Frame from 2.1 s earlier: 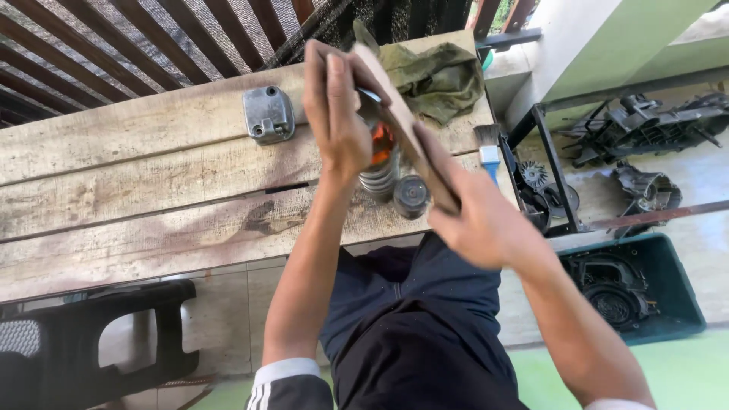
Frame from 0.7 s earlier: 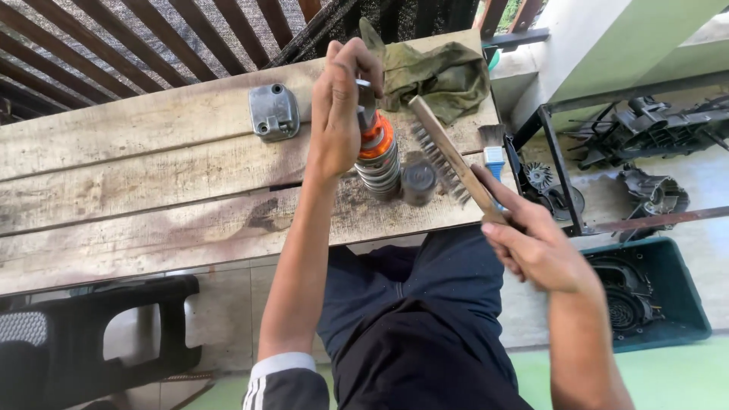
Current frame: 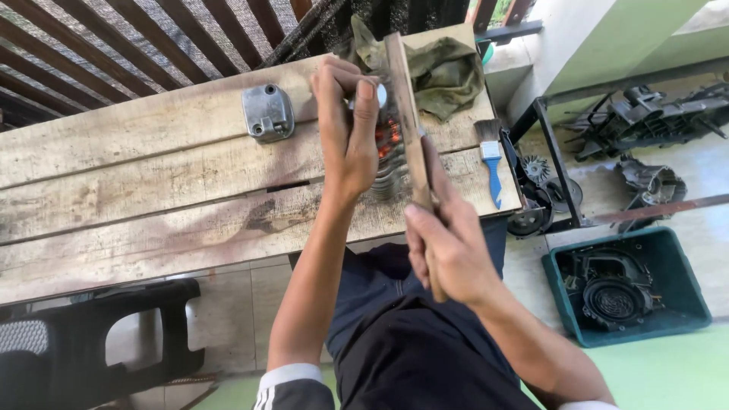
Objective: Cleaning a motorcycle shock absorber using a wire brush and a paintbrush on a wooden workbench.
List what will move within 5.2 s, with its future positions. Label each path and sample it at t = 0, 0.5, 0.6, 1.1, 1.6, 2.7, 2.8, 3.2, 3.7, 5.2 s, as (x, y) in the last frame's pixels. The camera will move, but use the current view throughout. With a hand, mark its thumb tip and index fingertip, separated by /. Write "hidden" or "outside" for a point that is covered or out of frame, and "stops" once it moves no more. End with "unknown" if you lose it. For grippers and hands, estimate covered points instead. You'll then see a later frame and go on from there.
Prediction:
shock absorber with orange collar: (386, 142) (387, 144) (391, 144) (376, 138) (373, 134) (386, 138) (387, 135) (392, 145) (341, 143) (372, 174)
wooden wire brush: (412, 148) (412, 133) (411, 104) (388, 101) (401, 114) (380, 104) (387, 106) (393, 119) (463, 145) (418, 153)
blue-handled paintbrush: (491, 157) (491, 157) (491, 157) (491, 157) (491, 157) (491, 157) (491, 157) (491, 157) hidden (437, 196)
left hand: (372, 82)/(364, 90) (372, 87)/(368, 87) (380, 91)/(375, 92) (357, 76)/(349, 81) (358, 77)/(361, 72) (406, 130)/(376, 99) (408, 127)/(378, 98) (410, 132)/(378, 105) (348, 123)/(337, 106) (402, 98)/(370, 80)
right hand: (413, 211)/(427, 137) (413, 185)/(422, 119) (412, 163)/(420, 102) (390, 161)/(408, 96) (406, 173)/(421, 104) (421, 184)/(429, 111) (427, 196)/(436, 126) (427, 210)/(444, 134) (468, 176)/(485, 137) (456, 211)/(436, 176)

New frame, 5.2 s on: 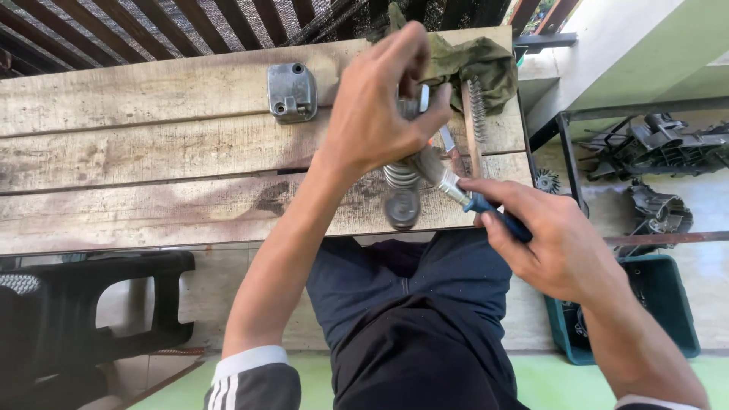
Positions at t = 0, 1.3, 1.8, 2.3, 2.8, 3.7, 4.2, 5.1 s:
shock absorber with orange collar: (403, 169) (422, 162) (419, 168) (411, 146) (418, 142) (408, 140) (397, 161) (392, 170)
blue-handled paintbrush: (467, 198) (389, 270) (483, 149) (489, 142) (469, 204) (481, 123) (454, 166) (424, 205)
left hand: (446, 92)/(416, 69) (483, 36)/(461, 48) (482, 65)/(465, 75) (457, 61)/(445, 88) (444, 55)/(433, 40) (440, 53)/(425, 76) (424, 49)/(417, 79) (431, 48)/(424, 68)
right hand: (488, 217)/(472, 178) (422, 298)/(386, 266) (514, 169)/(492, 142) (502, 171)/(493, 133) (486, 241)/(474, 194) (495, 137)/(518, 131) (463, 197)/(498, 200) (431, 248)/(441, 258)

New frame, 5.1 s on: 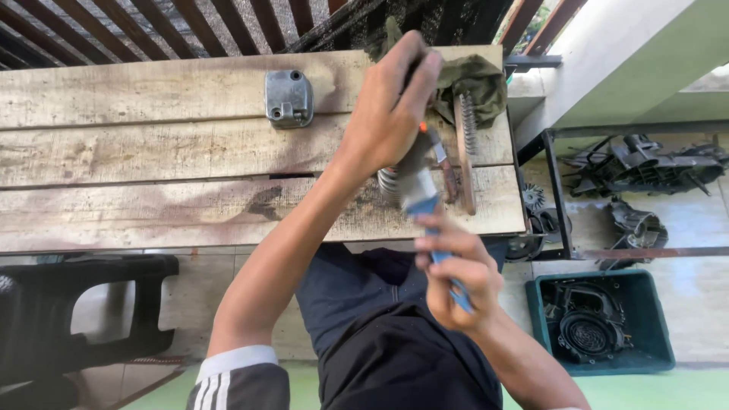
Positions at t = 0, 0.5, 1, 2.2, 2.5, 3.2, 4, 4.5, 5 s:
shock absorber with orange collar: (393, 173) (409, 150) (417, 140) (415, 161) (406, 158) (414, 168) (378, 155) (390, 182) (403, 180)
blue-handled paintbrush: (424, 207) (363, 254) (406, 189) (558, 101) (454, 181) (529, 130) (515, 139) (476, 151) (458, 134)
left hand: (437, 56)/(429, 76) (435, 49)/(424, 68) (426, 96)/(420, 83) (430, 133)/(434, 114) (422, 117)/(425, 101) (428, 139)/(434, 121) (395, 73)/(383, 99) (407, 100)/(422, 134) (411, 115)/(409, 156)
right hand: (428, 251)/(439, 260) (386, 281)/(398, 286) (407, 216)/(408, 224) (578, 103)/(605, 117) (469, 220)/(477, 235) (566, 133)/(590, 148) (536, 169)/(548, 167) (514, 142)/(536, 133) (493, 131)/(511, 129)

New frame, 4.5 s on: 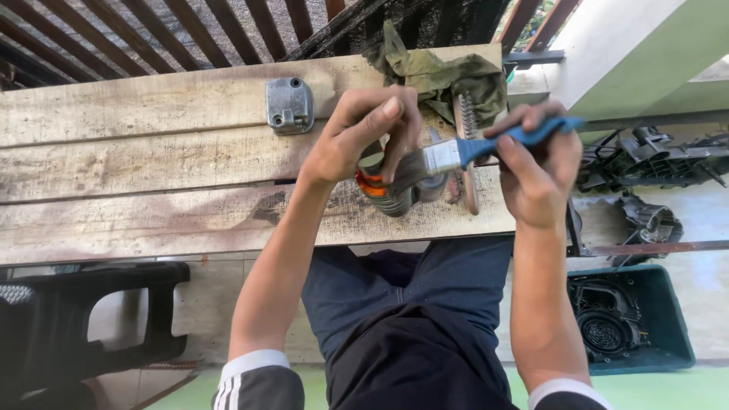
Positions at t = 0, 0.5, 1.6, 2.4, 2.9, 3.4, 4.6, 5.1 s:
shock absorber with orange collar: (382, 184) (394, 181) (389, 169) (383, 164) (388, 161) (385, 164) (393, 157) (401, 162)
blue-handled paintbrush: (469, 150) (450, 135) (471, 189) (494, 179) (486, 171) (483, 175) (474, 181) (482, 178)
left hand: (393, 103)/(412, 136) (397, 118)/(400, 158) (394, 88)/(410, 131) (375, 69)/(387, 118) (384, 72)/(393, 117) (390, 83)/(407, 114) (370, 70)/(407, 93) (407, 146)/(426, 107)
right hand: (506, 140)/(527, 130) (484, 130)/(502, 127) (516, 180)/(529, 161) (494, 200)/(487, 191) (454, 197)/(464, 179) (451, 189)/(459, 179) (456, 205)/(476, 185) (457, 202)/(471, 185)

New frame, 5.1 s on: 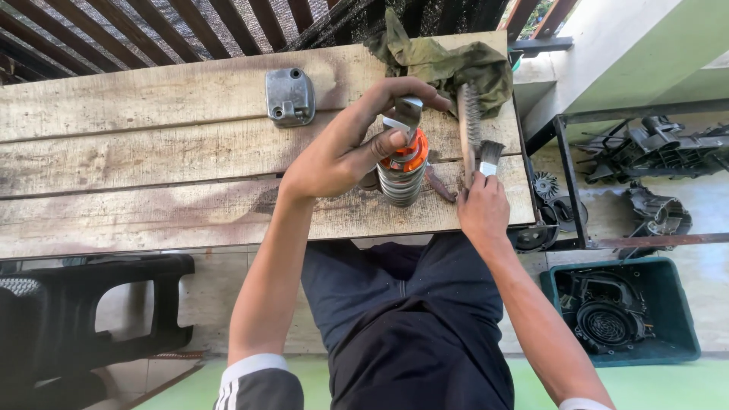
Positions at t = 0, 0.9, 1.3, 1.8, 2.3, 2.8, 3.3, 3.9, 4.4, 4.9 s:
shock absorber with orange collar: (403, 157) (397, 159) (398, 152) (404, 155) (407, 164) (406, 159) (386, 147) (327, 187) (353, 200) (383, 181)
wooden wire brush: (468, 139) (468, 139) (468, 139) (468, 139) (468, 139) (468, 139) (468, 139) (468, 139) (448, 138) (400, 127)
blue-handled paintbrush: (487, 170) (490, 178) (525, 168) (521, 148) (514, 115) (499, 40) (491, 161) (485, 162) (490, 170) (490, 170)
left hand: (410, 140)/(429, 99) (404, 168)/(408, 83) (381, 145)/(403, 88) (394, 141)/(406, 69) (398, 154)/(403, 55) (402, 146)/(403, 48) (378, 117)/(400, 76) (288, 166)/(283, 172) (334, 206)/(320, 207) (402, 169)/(384, 172)
right hand: (462, 195)/(477, 177) (478, 194)/(505, 176) (542, 190)/(555, 187) unknown

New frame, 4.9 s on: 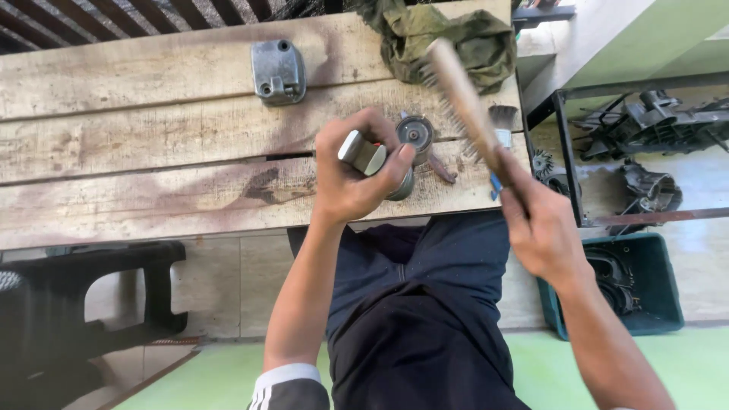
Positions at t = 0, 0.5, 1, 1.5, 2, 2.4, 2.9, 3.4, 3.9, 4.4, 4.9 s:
shock absorber with orange collar: (387, 165) (404, 189) (393, 144) (376, 137) (367, 150) (363, 159) (346, 156) (363, 141) (364, 154) (370, 152) (371, 152)
wooden wire brush: (473, 120) (503, 108) (503, 207) (471, 224) (438, 242) (395, 203) (407, 250) (390, 200) (458, 138) (433, 148) (433, 148)
blue-handled paintbrush: (501, 146) (501, 146) (501, 146) (501, 146) (501, 146) (501, 146) (501, 146) (501, 146) (501, 146) (499, 151) (545, 130)
left hand: (409, 152)/(389, 156) (440, 180)/(420, 182) (431, 155)/(410, 139) (413, 114)/(390, 117) (368, 89)/(357, 89) (364, 102)/(352, 101) (336, 95)/(320, 101) (386, 99)/(373, 94) (364, 101)/(351, 105) (380, 98)/(366, 101) (385, 98)/(369, 99)
right hand: (505, 193)/(507, 148) (513, 138)/(509, 111) (499, 252)/(497, 210) (457, 264)/(454, 215) (454, 267)/(449, 223) (443, 234)/(434, 187) (497, 262)/(489, 218) (468, 236)/(462, 191) (471, 175)/(473, 142) (497, 173)/(516, 164) (589, 105)/(613, 94)

